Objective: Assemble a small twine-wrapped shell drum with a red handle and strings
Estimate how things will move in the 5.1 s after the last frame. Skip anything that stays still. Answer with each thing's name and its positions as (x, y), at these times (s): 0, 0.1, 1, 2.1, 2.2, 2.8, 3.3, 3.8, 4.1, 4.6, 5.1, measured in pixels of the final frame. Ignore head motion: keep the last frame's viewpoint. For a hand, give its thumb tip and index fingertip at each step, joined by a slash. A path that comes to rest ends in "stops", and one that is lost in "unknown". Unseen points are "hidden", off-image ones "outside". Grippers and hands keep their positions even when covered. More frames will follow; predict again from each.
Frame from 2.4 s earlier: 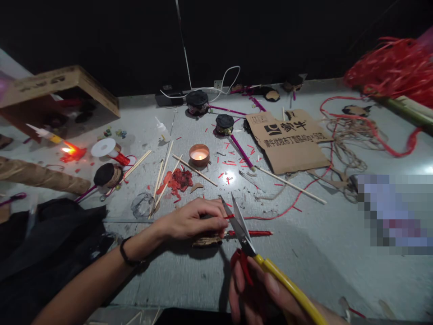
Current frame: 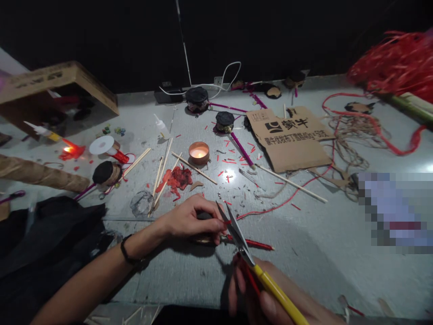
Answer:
twine-wrapped black drum with red handle: (204, 233) (204, 233) (204, 235) (204, 236) (204, 236) (202, 234) (204, 233) (210, 220) (200, 224) stops
scissors with yellow and red handles: (246, 255) (246, 255) (244, 252) (243, 251) (267, 249) (277, 193) stops
thin red string: (258, 212) (258, 212) (257, 212) (255, 213) (226, 213) stops
left hand: (229, 228)/(220, 240) (229, 230)/(219, 239) (231, 234)/(220, 249) (232, 235)/(220, 250) (231, 236)/(219, 250) (207, 239)/(220, 207) (202, 247)/(215, 225) (197, 228)/(216, 230) (184, 224)/(204, 226) (199, 218)/(200, 212) (197, 211)/(203, 207)
right hand: (259, 306)/(238, 315) (259, 304)/(235, 315) (250, 292)/(243, 304) (252, 291)/(247, 305) (275, 313)/(260, 311) (282, 209)/(289, 205) (274, 235)/(261, 224) (247, 213)/(240, 216) (247, 211)/(244, 215) (246, 211)/(241, 217) (251, 223)/(246, 228)

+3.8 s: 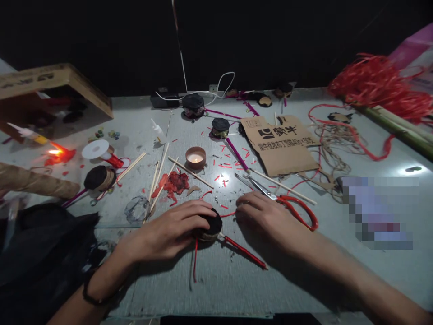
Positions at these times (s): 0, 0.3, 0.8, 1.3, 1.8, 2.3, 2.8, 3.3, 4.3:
twine-wrapped black drum with red handle: (208, 225) (199, 229) (198, 230) (198, 230) (195, 222) (192, 222) stops
thin flat metal blade: (244, 182) (244, 182) (244, 182) (244, 182) (244, 182) (244, 182) (242, 185) (258, 186) (206, 140)
left hand: (196, 233)/(215, 235) (182, 230)/(204, 231) (197, 223)/(198, 217) (195, 216)/(202, 212) (191, 207)/(199, 206) (188, 206)/(198, 205) (187, 207)/(198, 206) (188, 206)/(197, 206) (184, 202)/(187, 208)
right hand: (244, 217)/(237, 220) (245, 215)/(241, 219) (244, 215)/(239, 221) (248, 226)/(244, 232) (257, 197)/(249, 193) (254, 196)/(247, 193) (254, 196)/(251, 193) (272, 191)/(269, 185) (208, 132)/(212, 134)

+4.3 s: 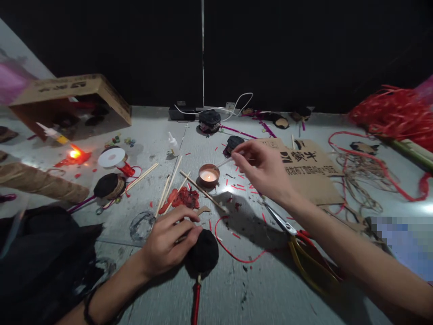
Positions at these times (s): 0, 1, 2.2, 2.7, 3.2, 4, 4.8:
thin flat metal blade: (227, 162) (218, 165) stops
left hand: (196, 227)/(199, 235) (197, 224)/(198, 235) (195, 223)/(199, 235) (195, 224)/(198, 236) (196, 223)/(199, 234) (199, 228)/(201, 230) (207, 273)/(218, 233)
right hand: (230, 154)/(234, 157) (221, 151)/(226, 159) (218, 156)/(225, 162) stops

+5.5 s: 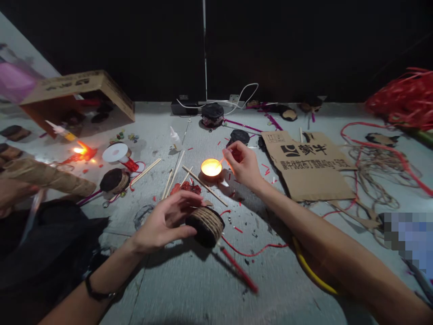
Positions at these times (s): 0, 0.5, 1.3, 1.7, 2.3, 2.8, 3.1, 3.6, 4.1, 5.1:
twine-wrapped black drum with red handle: (206, 227) (213, 231) (210, 225) (212, 224) (216, 229) (215, 222) (216, 224) (213, 217) (213, 214) (215, 223)
thin flat metal blade: (221, 162) (222, 162) (221, 162) (221, 163) (221, 163) (227, 168) (231, 198) (241, 199) (235, 194) (225, 196)
left hand: (197, 232)/(201, 203) (205, 226)/(206, 207) (204, 219)/(202, 207) (203, 223)/(203, 202) (210, 244)/(215, 222) (209, 238)/(209, 214) (211, 238)/(207, 215) (203, 225)/(199, 205) (206, 229)/(199, 205) (208, 231)/(205, 210)
right hand: (222, 150)/(227, 158) (222, 149)/(227, 157) (220, 152)/(221, 145) (222, 150)/(226, 157) (221, 151)/(228, 158) (228, 147)/(240, 157) (232, 171)/(246, 184) (249, 165)/(262, 182) (242, 162)/(251, 175) (222, 176)/(233, 184)

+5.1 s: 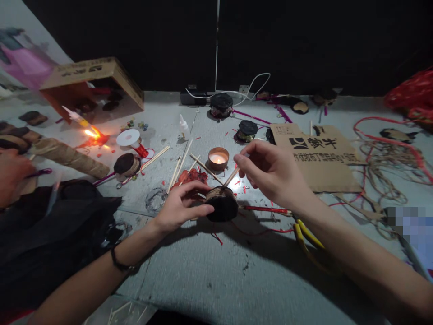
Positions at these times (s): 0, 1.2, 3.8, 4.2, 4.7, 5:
twine-wrapped black drum with red handle: (221, 204) (224, 212) (229, 245) (232, 265) (230, 256) (229, 255)
thin red string: (253, 235) (253, 235) (253, 235) (253, 235) (244, 234) (277, 221)
thin flat metal blade: (233, 176) (230, 184) hidden (253, 181) stops
left hand: (214, 210)/(211, 193) (218, 223)/(217, 203) (217, 260)/(228, 232) (218, 278)/(233, 252) (218, 270)/(233, 246) (217, 269)/(232, 245)
right hand: (230, 156)/(241, 166) (228, 198)/(234, 201) unknown

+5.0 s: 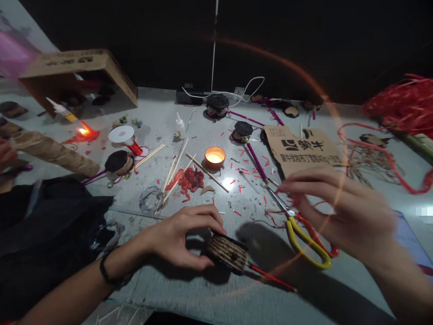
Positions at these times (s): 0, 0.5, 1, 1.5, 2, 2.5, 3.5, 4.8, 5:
twine-wrapped black drum with red handle: (227, 253) (229, 237) (230, 247) stops
thin red string: (274, 217) (273, 237) (263, 243) (260, 247) (257, 252) (255, 243) (255, 243) (255, 243) hidden
thin flat metal blade: (249, 182) (249, 182) (249, 182) (249, 182) (249, 182) (249, 182) (255, 180) (242, 235) (247, 235)
left hand: (215, 267)/(230, 242) (223, 247)/(226, 223) (224, 253)/(230, 227) (225, 253)/(234, 229) (223, 255)/(236, 228) (218, 250)/(234, 228) stops
right hand: (293, 196)/(280, 196) (271, 232)/(262, 236) (260, 242)/(257, 239) (258, 248)/(254, 245) (256, 252)/(247, 246) (283, 199)/(279, 197) (256, 189)/(255, 189) (246, 235)/(246, 240) (246, 236)/(249, 237)

